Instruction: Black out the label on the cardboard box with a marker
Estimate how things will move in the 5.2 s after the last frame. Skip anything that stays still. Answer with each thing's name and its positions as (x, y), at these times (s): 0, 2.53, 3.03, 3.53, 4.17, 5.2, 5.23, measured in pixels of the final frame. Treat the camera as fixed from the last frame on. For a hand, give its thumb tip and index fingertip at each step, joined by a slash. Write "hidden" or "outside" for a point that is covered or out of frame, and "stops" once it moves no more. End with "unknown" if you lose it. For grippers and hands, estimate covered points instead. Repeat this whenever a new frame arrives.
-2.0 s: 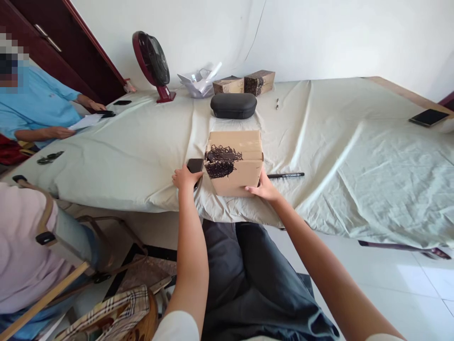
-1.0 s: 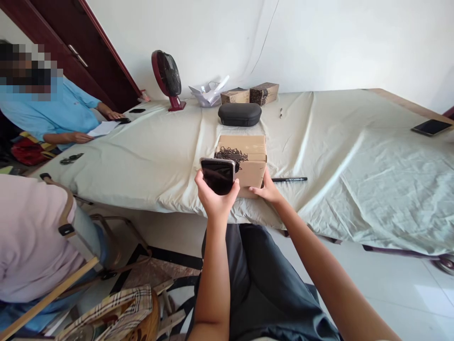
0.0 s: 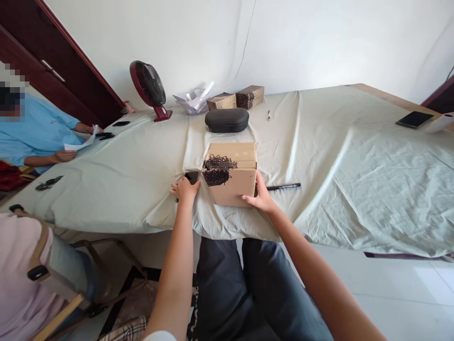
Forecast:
cardboard box with black scribbles: hidden (234, 172) (234, 172) (234, 172) (229, 183) (252, 189) (250, 189)

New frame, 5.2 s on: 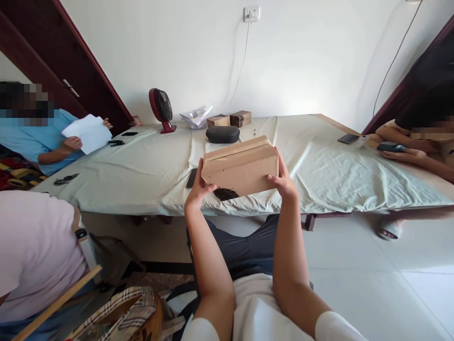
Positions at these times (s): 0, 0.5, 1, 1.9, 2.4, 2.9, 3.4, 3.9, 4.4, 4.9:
cardboard box with black scribbles: (240, 168) (242, 163) (242, 175) (241, 180) (247, 171) (231, 178) (240, 173) (236, 168) (239, 182) (239, 178)
left hand: (216, 184)/(204, 158) (223, 188)/(192, 153) (222, 199)/(195, 162) (227, 197)/(206, 166) (228, 196)/(214, 171) (230, 197)/(210, 165) unknown
right hand: (266, 176)/(270, 148) (277, 182)/(279, 151) (265, 195)/(259, 181) (264, 195)/(263, 174) (259, 186)/(258, 165) (253, 197)/(262, 160) (255, 190)/(265, 158) (257, 186)/(267, 158) (259, 188)/(263, 156) unknown

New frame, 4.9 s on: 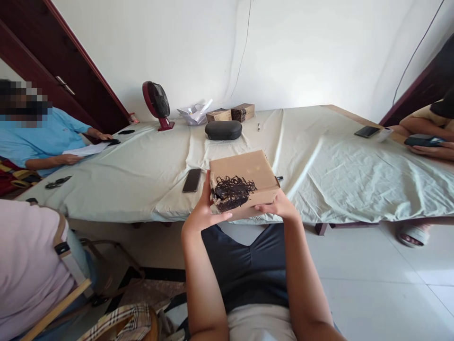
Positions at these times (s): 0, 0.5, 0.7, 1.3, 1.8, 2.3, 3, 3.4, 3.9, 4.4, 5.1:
cardboard box with black scribbles: (242, 185) (242, 193) (241, 194) (222, 188) (221, 188) (223, 187) (225, 187) (225, 187) (226, 186) stops
black marker: (279, 178) (279, 178) (279, 178) (269, 182) (262, 181) (264, 151) (238, 160) (234, 163) (246, 159) (276, 188) (264, 180)
left hand: (232, 213)/(208, 170) (236, 204)/(222, 196) (235, 204)/(224, 194) (220, 192)/(206, 179) (219, 194)/(201, 176) (224, 198)/(190, 172) (230, 199)/(199, 171) (230, 199)/(200, 171) (229, 200)/(199, 172) stops

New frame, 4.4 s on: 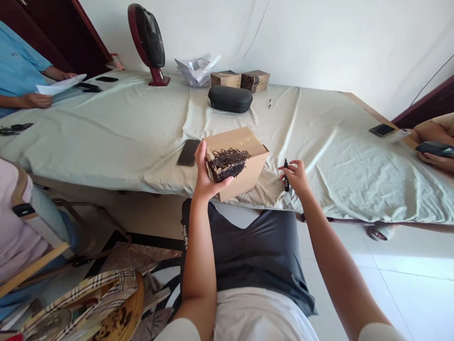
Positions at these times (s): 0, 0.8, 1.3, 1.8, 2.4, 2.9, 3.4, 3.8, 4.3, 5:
cardboard box with black scribbles: (235, 163) (234, 160) (234, 161) (234, 161) (234, 160) (233, 159) (241, 152) (243, 149) (242, 150) (247, 150)
black smartphone: (188, 152) (188, 152) (188, 152) (188, 152) (188, 152) (188, 152) (188, 152) (195, 148) (205, 146) (236, 153)
black marker: (286, 175) (272, 164) (278, 168) (282, 171) (284, 174) (282, 168) stops
right hand: (282, 167)/(286, 162) (268, 166)/(262, 162) (258, 165)/(256, 161) (260, 162)/(260, 165) (260, 164)/(262, 164) (262, 159)/(260, 156) (245, 176)/(261, 149) stops

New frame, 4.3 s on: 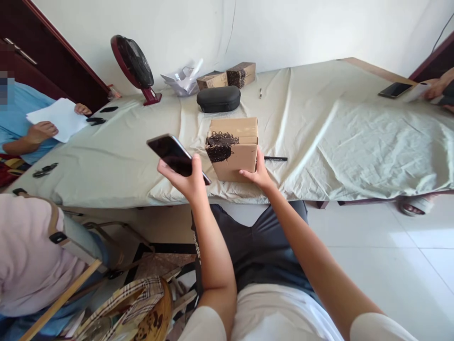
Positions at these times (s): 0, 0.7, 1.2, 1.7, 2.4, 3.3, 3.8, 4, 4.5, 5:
black smartphone: (176, 157) (206, 158) (205, 159) (188, 163) (197, 157) (193, 162) stops
left hand: (193, 157)/(170, 155) (224, 162)/(199, 160) (224, 163)/(200, 160) (199, 167)/(174, 164) (203, 163)/(195, 161) (279, 235)/(276, 227) (307, 271)/(312, 256) (321, 301)/(326, 288) (277, 220)/(277, 211) (266, 212)/(263, 214)

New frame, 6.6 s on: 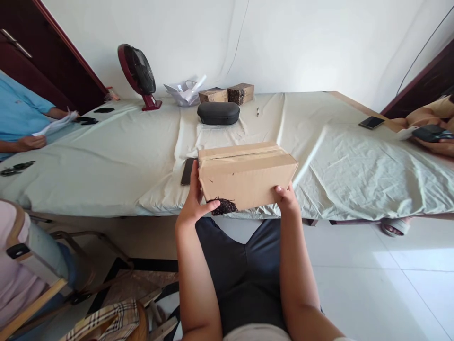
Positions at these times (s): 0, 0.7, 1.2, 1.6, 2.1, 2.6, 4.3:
cardboard box with black scribbles: (245, 177) (252, 168) (257, 179) (241, 180) (245, 176) (227, 167) (245, 169)
left hand: (219, 202)/(195, 162) (231, 202)/(201, 162) (241, 214)/(216, 160) (196, 170)/(220, 171) (209, 187)/(214, 162) (213, 182)/(210, 168) (221, 204)/(194, 163)

